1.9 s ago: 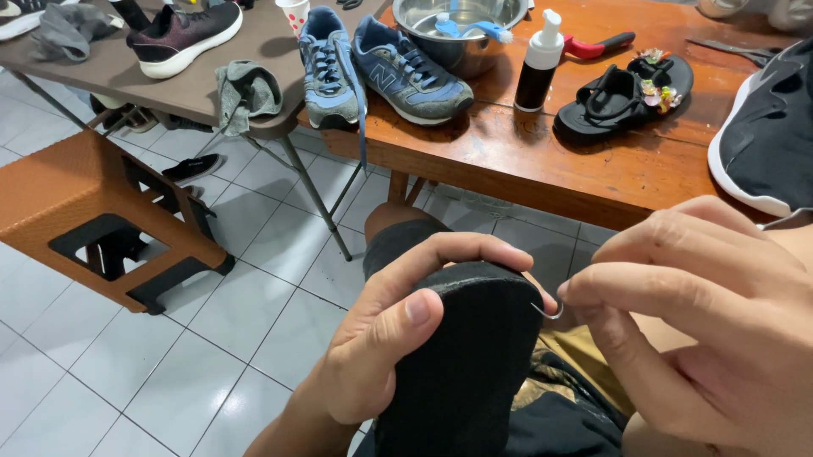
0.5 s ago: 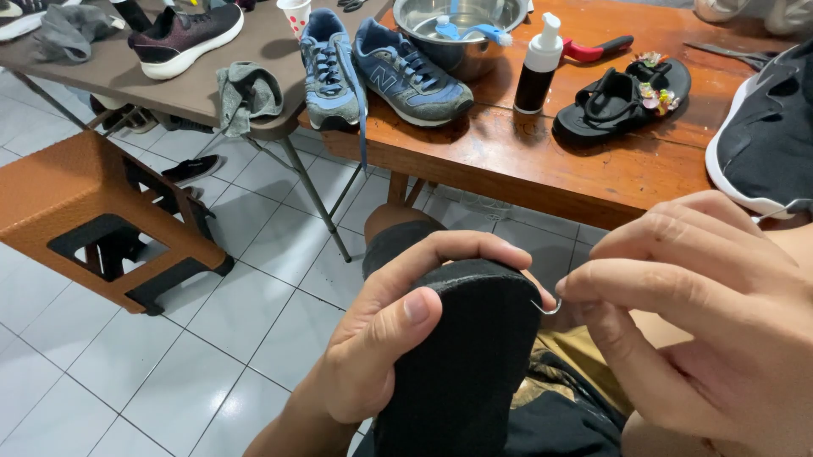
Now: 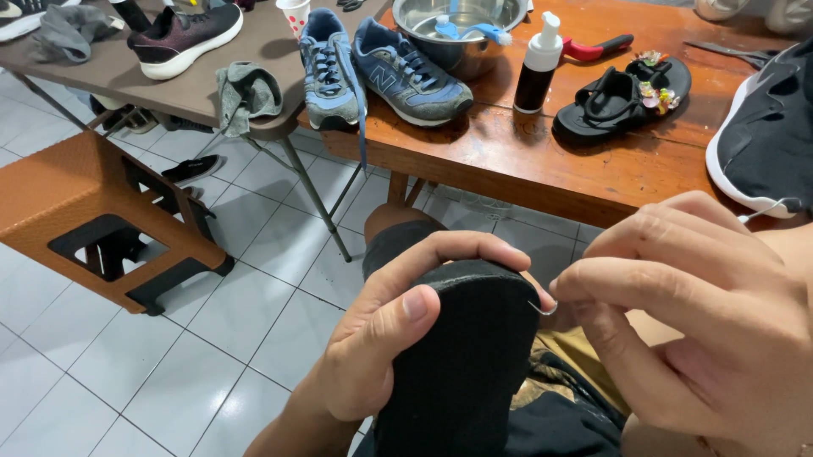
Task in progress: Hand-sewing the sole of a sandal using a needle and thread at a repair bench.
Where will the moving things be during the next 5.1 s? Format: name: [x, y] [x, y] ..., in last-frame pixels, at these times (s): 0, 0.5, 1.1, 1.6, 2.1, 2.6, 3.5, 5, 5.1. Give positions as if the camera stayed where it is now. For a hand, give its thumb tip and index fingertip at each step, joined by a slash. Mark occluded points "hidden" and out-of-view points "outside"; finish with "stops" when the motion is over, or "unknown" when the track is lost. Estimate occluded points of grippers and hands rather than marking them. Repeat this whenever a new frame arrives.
right hand: [585, 279]/[559, 288] [570, 277]/[554, 289] [595, 285]/[568, 291] [589, 280]/[563, 292] [583, 271]/[562, 286] [590, 276]/[568, 289] [580, 275]/[556, 290] [559, 274]/[545, 294] [567, 276]/[550, 290]

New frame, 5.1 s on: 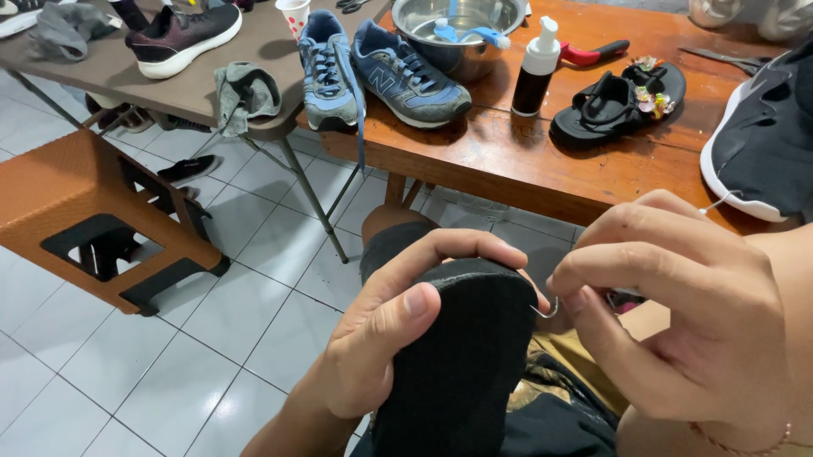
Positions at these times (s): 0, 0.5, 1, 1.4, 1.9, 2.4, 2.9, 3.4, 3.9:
curved metal hook needle: [553, 314] [550, 309] [544, 304] [543, 298] [543, 292] [573, 291] [580, 336] [590, 339] [573, 335]
left hand: [437, 286]/[512, 263] [437, 287]/[513, 262] [436, 284]/[511, 257] [434, 278]/[511, 255] [432, 268]/[513, 254] [439, 276]/[516, 262] [446, 279]/[518, 260] [439, 276]/[511, 253] [438, 274]/[509, 252]
right hand: [569, 274]/[552, 288] [566, 272]/[551, 288] [566, 264]/[547, 286] [558, 262]/[548, 277] [575, 246]/[554, 276] [596, 249]/[581, 258] [529, 282]/[549, 287] [555, 260]/[540, 276] [528, 266]/[534, 273]

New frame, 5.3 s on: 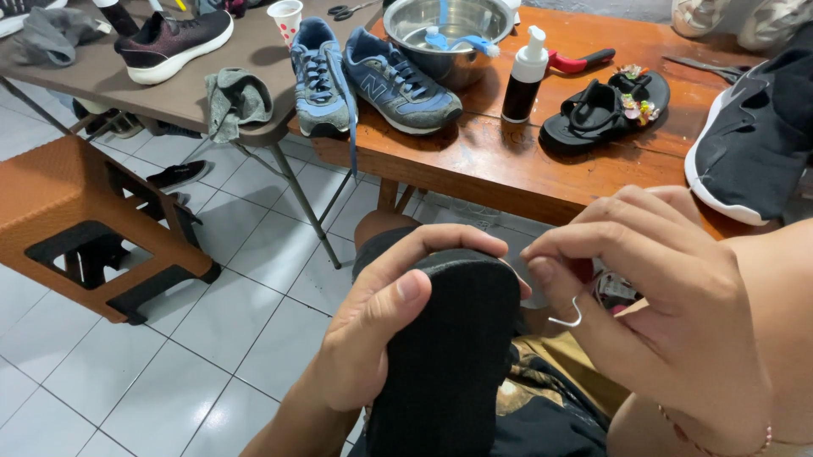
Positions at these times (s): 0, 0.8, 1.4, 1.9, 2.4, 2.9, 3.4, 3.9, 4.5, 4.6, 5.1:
black sandal: [447, 354] [407, 353] [409, 332] [407, 336] [408, 328] stops
curved metal hook needle: [577, 320] [452, 266] [452, 310] [449, 313] [479, 269] [477, 278] [475, 292] [479, 303] [472, 307] [469, 307] [461, 312]
left hand: [423, 270]/[495, 249] [451, 241]/[481, 282] [454, 246]/[487, 268] [451, 244]/[489, 265] stops
right hand: [531, 253]/[531, 263] [465, 247]/[467, 248] [458, 296]/[463, 296] [460, 294]/[462, 298] [490, 254]/[494, 257] [501, 264]/[492, 269] [496, 272]/[487, 282] [504, 277]/[490, 293] [500, 281]/[482, 295] [496, 281]/[479, 295] [489, 290]/[469, 300]

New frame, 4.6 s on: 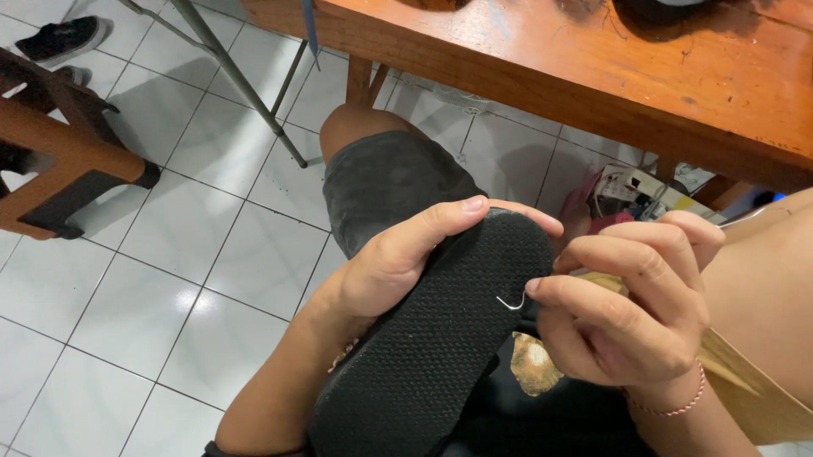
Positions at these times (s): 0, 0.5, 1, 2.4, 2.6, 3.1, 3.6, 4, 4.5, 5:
black sandal: [429, 340] [428, 341] [429, 340] [558, 339] [707, 404] outside outside outside outside outside
curved metal hook needle: [520, 305] [507, 313] [528, 275] [690, 428] [783, 443] outside outside outside outside outside
left hand: [486, 202]/[558, 233] [489, 204]/[558, 233] [488, 202]/[558, 234] [396, 222]/[498, 124] [595, 268]/[678, 176] outside outside outside outside outside
right hand: [565, 268]/[534, 286] [556, 283]/[519, 293] [565, 245]/[544, 262] [640, 398]/[660, 370] [738, 426]/[772, 390] outside outside outside outside outside

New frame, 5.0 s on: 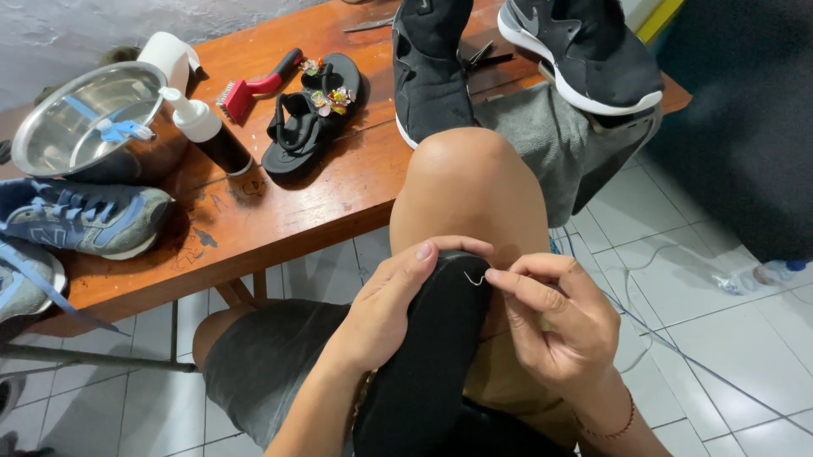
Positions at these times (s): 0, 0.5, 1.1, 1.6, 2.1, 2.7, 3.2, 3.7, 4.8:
curved metal hook needle: [479, 282] [476, 281] [478, 295] [473, 302] [468, 315] [456, 313] stops
right hand: [509, 285]/[494, 273] [507, 284]/[491, 272] [510, 291]/[491, 285] [503, 296]/[486, 292] [496, 307]/[481, 303] [488, 306]/[472, 303] [488, 308]/[468, 305] [501, 301]/[468, 301] [483, 301]/[471, 297]

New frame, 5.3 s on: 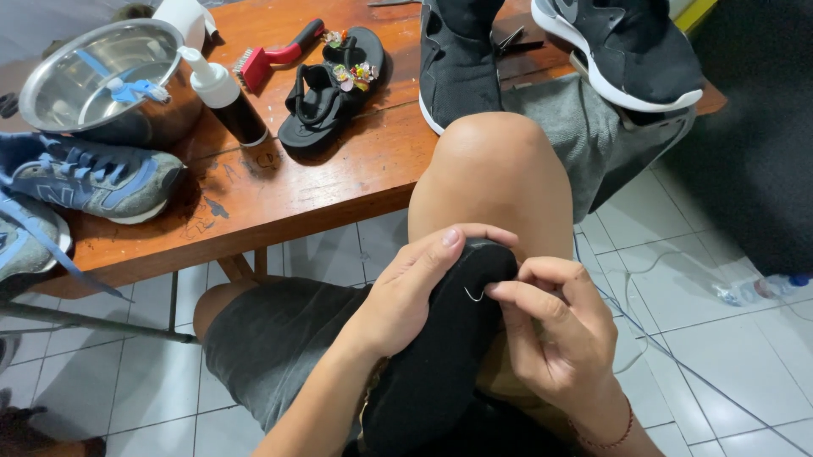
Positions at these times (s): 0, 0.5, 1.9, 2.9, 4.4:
curved metal hook needle: [480, 298] [479, 289] [477, 295] [463, 314] [462, 316]
right hand: [507, 291]/[495, 287] [511, 283]/[497, 278] [510, 284]/[495, 283] [496, 304]/[479, 303] [495, 303]/[476, 305]

